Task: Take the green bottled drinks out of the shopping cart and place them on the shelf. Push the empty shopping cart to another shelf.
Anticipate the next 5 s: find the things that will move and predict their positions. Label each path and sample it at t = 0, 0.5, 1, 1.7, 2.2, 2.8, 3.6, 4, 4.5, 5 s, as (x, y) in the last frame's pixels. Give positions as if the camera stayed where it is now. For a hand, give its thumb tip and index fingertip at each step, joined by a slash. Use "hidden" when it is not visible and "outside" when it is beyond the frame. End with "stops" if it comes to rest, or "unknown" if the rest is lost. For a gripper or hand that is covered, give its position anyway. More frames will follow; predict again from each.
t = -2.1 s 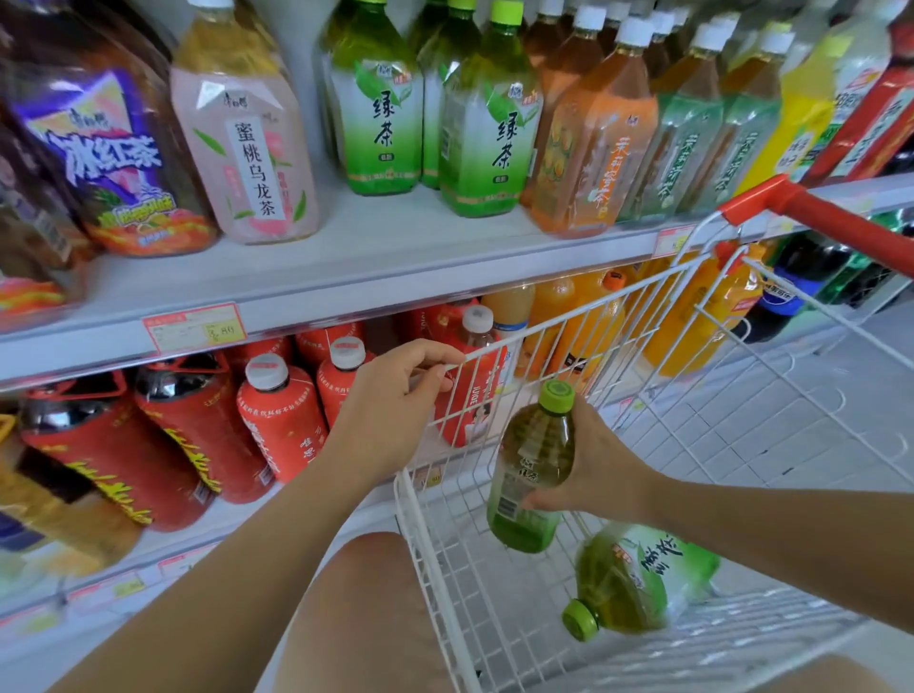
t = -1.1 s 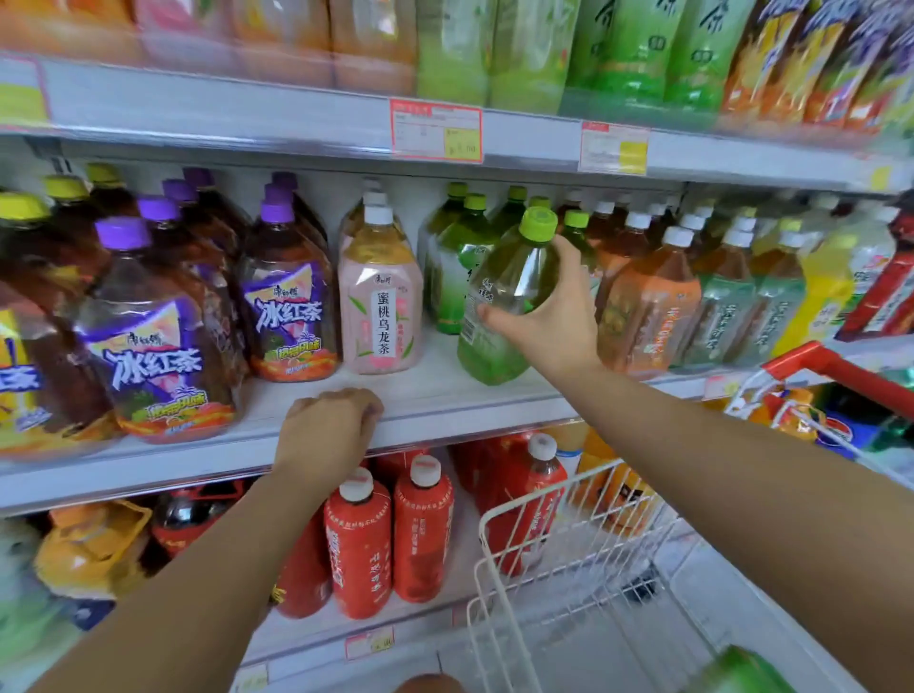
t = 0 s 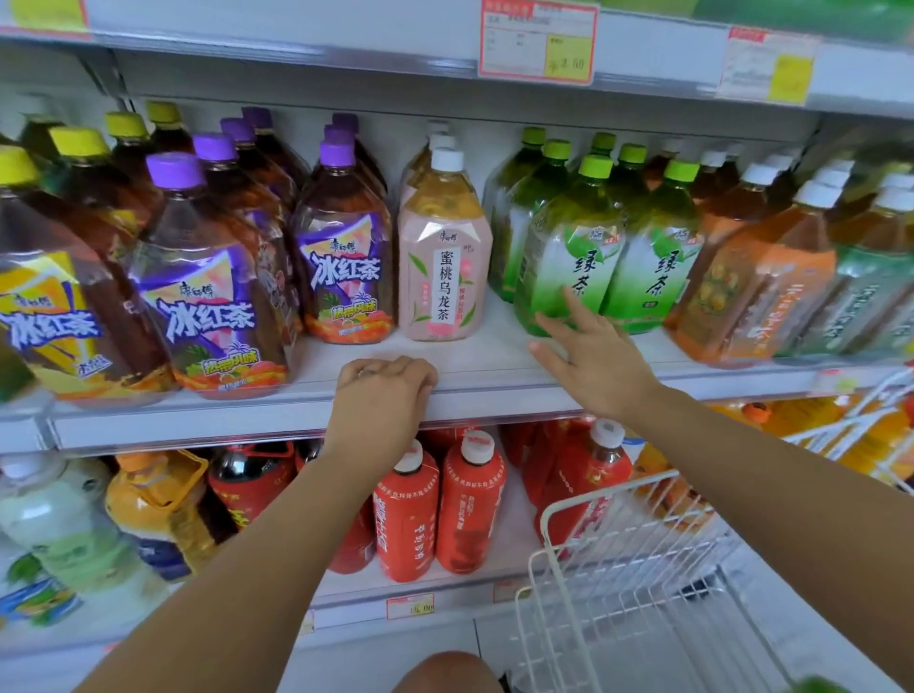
large green tea bottle with green cap: outside outside outside (822, 671) (816, 317) (670, 276) (668, 298) stops
white wire shopping cart with red handle: (678, 593) (678, 593) (678, 593) (678, 593) (678, 593) (678, 593) (678, 593) (900, 640) outside hidden
left hand: (424, 380)/(424, 390) (644, 475)/(655, 455) (629, 481)/(652, 466) (622, 481)/(651, 466) (505, 375)/(506, 362) (483, 398)/(477, 386) (691, 460)/(697, 432) (705, 451)/(726, 443) outside unknown
right hand: (531, 341)/(533, 310) outside/(736, 641) outside/(720, 657) outside/(736, 555) (754, 375)/(823, 249) (611, 301)/(706, 268) outside outside outside unknown

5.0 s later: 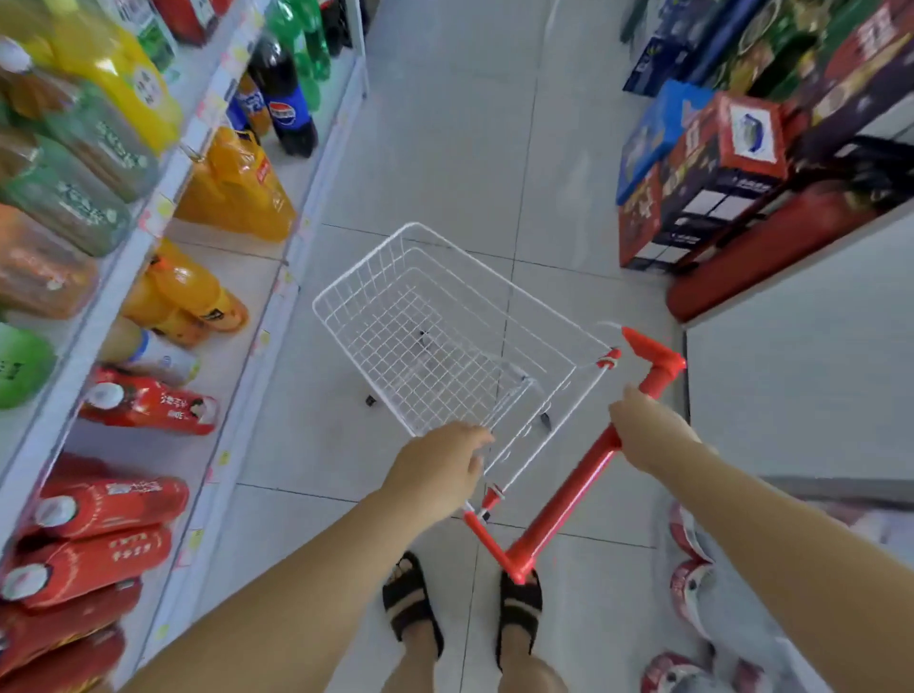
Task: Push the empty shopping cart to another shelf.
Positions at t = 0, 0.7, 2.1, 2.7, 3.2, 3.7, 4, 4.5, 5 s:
white wire shopping cart with red handle: (471, 372) (743, 355) outside hidden hidden hidden hidden hidden hidden
left hand: (482, 446)/(495, 429) (707, 458)/(701, 455) (652, 430)/(652, 397) outside unknown
right hand: (623, 432)/(615, 415) (775, 478)/(785, 478) (733, 422)/(708, 397) outside unknown

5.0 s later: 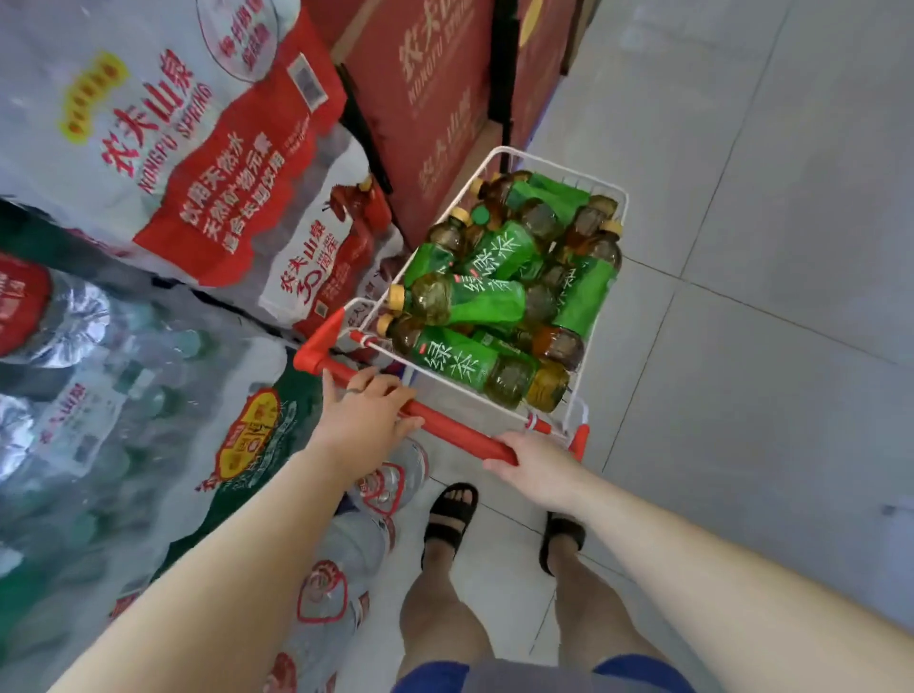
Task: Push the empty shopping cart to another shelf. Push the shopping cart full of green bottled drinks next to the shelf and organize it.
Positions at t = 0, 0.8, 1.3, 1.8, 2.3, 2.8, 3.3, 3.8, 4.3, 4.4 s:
red-handled shopping cart full of green tea bottles: (486, 300) (557, 325) (737, 462) outside outside outside outside stops
slim green tea bottle with yellow cap: (471, 300) (535, 320) (730, 468) outside outside outside outside outside outside outside
slim green tea bottle with yellow cap: (506, 250) (571, 266) (787, 424) outside outside outside outside outside outside outside
slim dark green tea bottle with yellow cap: (583, 296) (647, 311) (848, 511) outside outside outside outside stops
left hand: (420, 409)/(417, 381) (497, 431)/(490, 417) (638, 561)/(628, 529) outside/(797, 655) outside outside outside outside outside outside
right hand: (479, 456)/(482, 449) (562, 472)/(578, 491) (689, 639)/(696, 661) outside outside outside outside outside outside outside

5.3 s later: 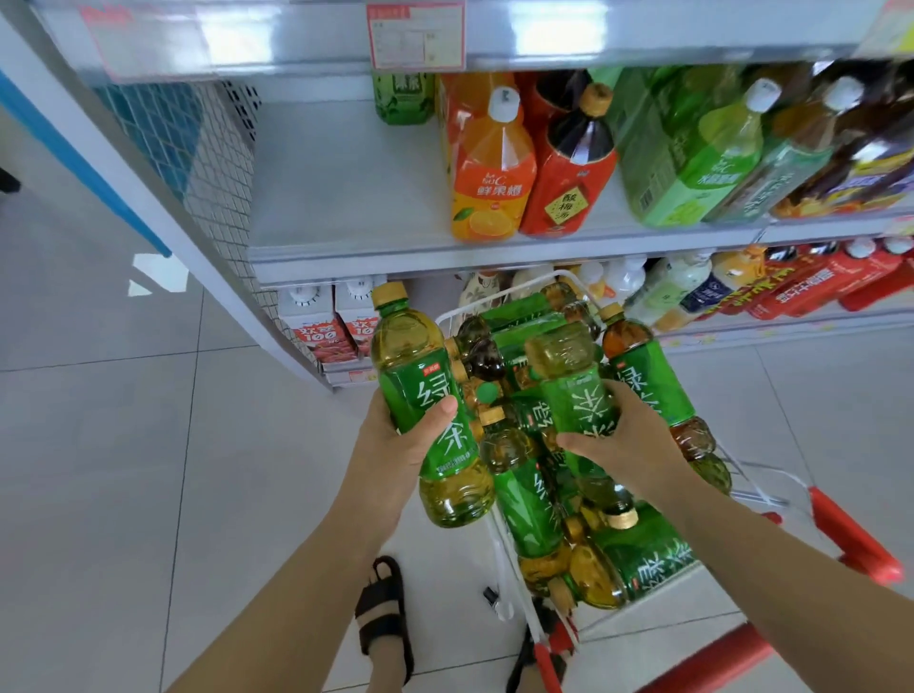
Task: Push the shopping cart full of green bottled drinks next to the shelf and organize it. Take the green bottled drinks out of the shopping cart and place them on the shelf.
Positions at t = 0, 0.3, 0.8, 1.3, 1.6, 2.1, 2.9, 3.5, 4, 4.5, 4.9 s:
slim green tea bottle with yellow cap: (433, 410) (402, 344) outside outside outside outside outside outside outside outside outside
slim green tea bottle with yellow cap: (583, 414) (586, 289) outside outside outside outside outside outside outside outside outside
left hand: (458, 404)/(442, 372) (457, 332)/(412, 281) outside outside outside outside outside outside outside outside outside
right hand: (554, 436)/(584, 385) (566, 357)/(591, 243) (431, 10)/outside outside outside outside outside outside outside outside outside

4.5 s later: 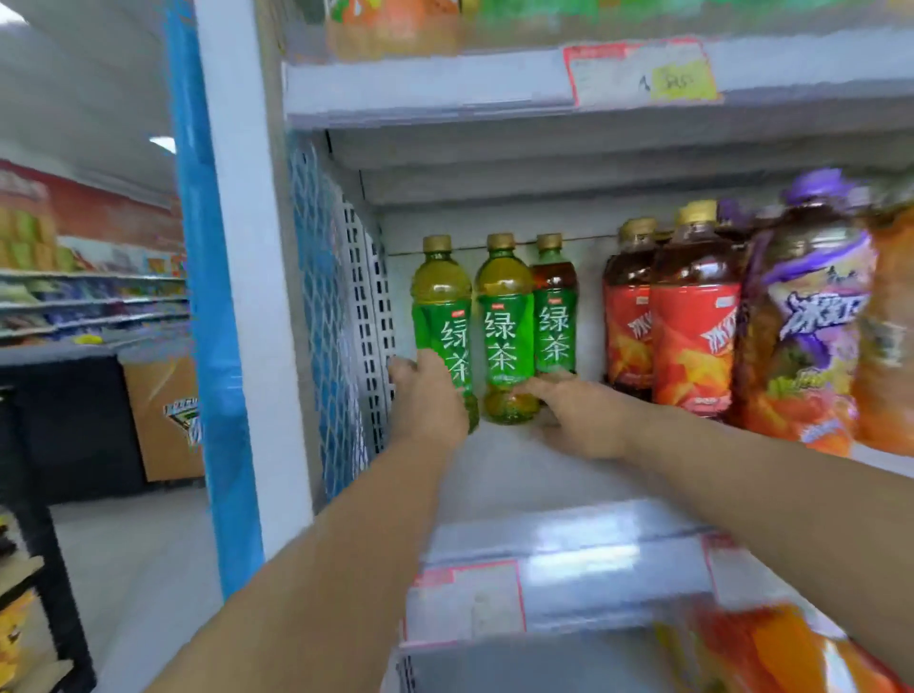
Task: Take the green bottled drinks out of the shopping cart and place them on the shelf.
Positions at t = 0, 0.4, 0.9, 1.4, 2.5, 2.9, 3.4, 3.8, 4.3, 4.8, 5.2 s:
slim green tea bottle with yellow cap: (444, 336) (450, 333) (449, 326) (442, 317) stops
slim dark green tea bottle with yellow cap: hidden hidden hidden hidden outside outside outside outside outside (683, 356) (506, 377)
slim dark green tea bottle with yellow cap: hidden hidden hidden hidden outside outside outside outside outside (834, 322) (600, 358)
left hand: (452, 398)/(438, 371) (467, 420)/(471, 399) (455, 413)/(463, 374) (557, 429)/(550, 404) outside outside outside outside outside (715, 395)/(594, 221) (541, 371)/(483, 289)
right hand: (540, 428)/(507, 386) (535, 412)/(495, 377) (535, 413)/(511, 383) (581, 392)/(559, 379) outside outside outside outside outside (725, 371)/(840, 240) (570, 364)/(613, 304)

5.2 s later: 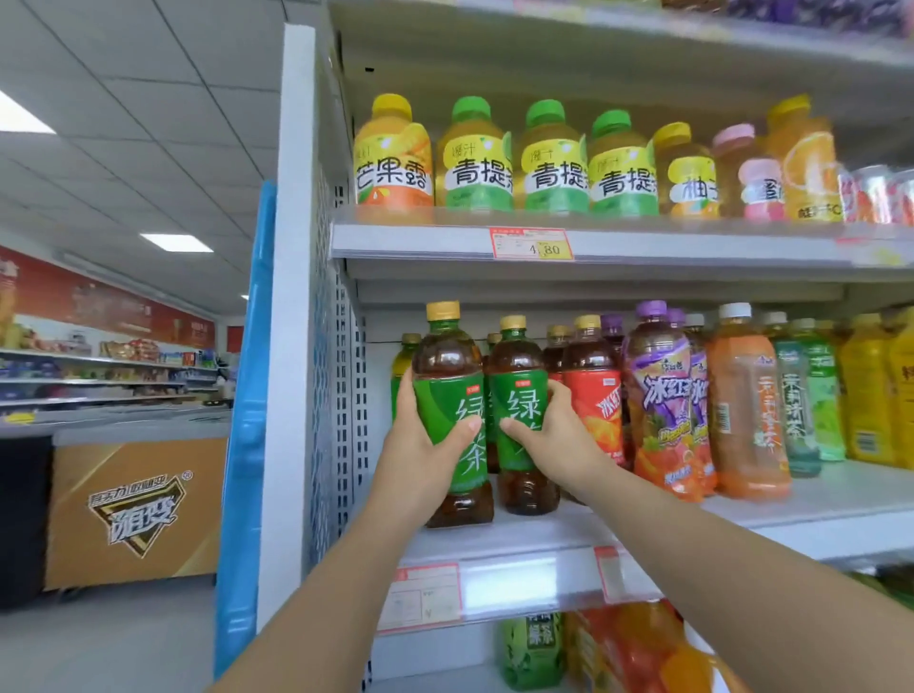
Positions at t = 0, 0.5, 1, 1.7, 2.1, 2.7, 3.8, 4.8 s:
slim dark green tea bottle with yellow cap: (451, 414) (454, 418) (460, 418) (521, 412) (536, 421) stops
left hand: (478, 418)/(440, 361) (476, 418)/(443, 373) (477, 458)/(457, 394) (542, 446)/(493, 392) (700, 561)/(715, 530) outside outside outside
right hand: (503, 421)/(534, 380) (518, 461)/(497, 416) (553, 501)/(546, 497) (625, 534)/(605, 500) (789, 660)/(753, 637) outside outside outside

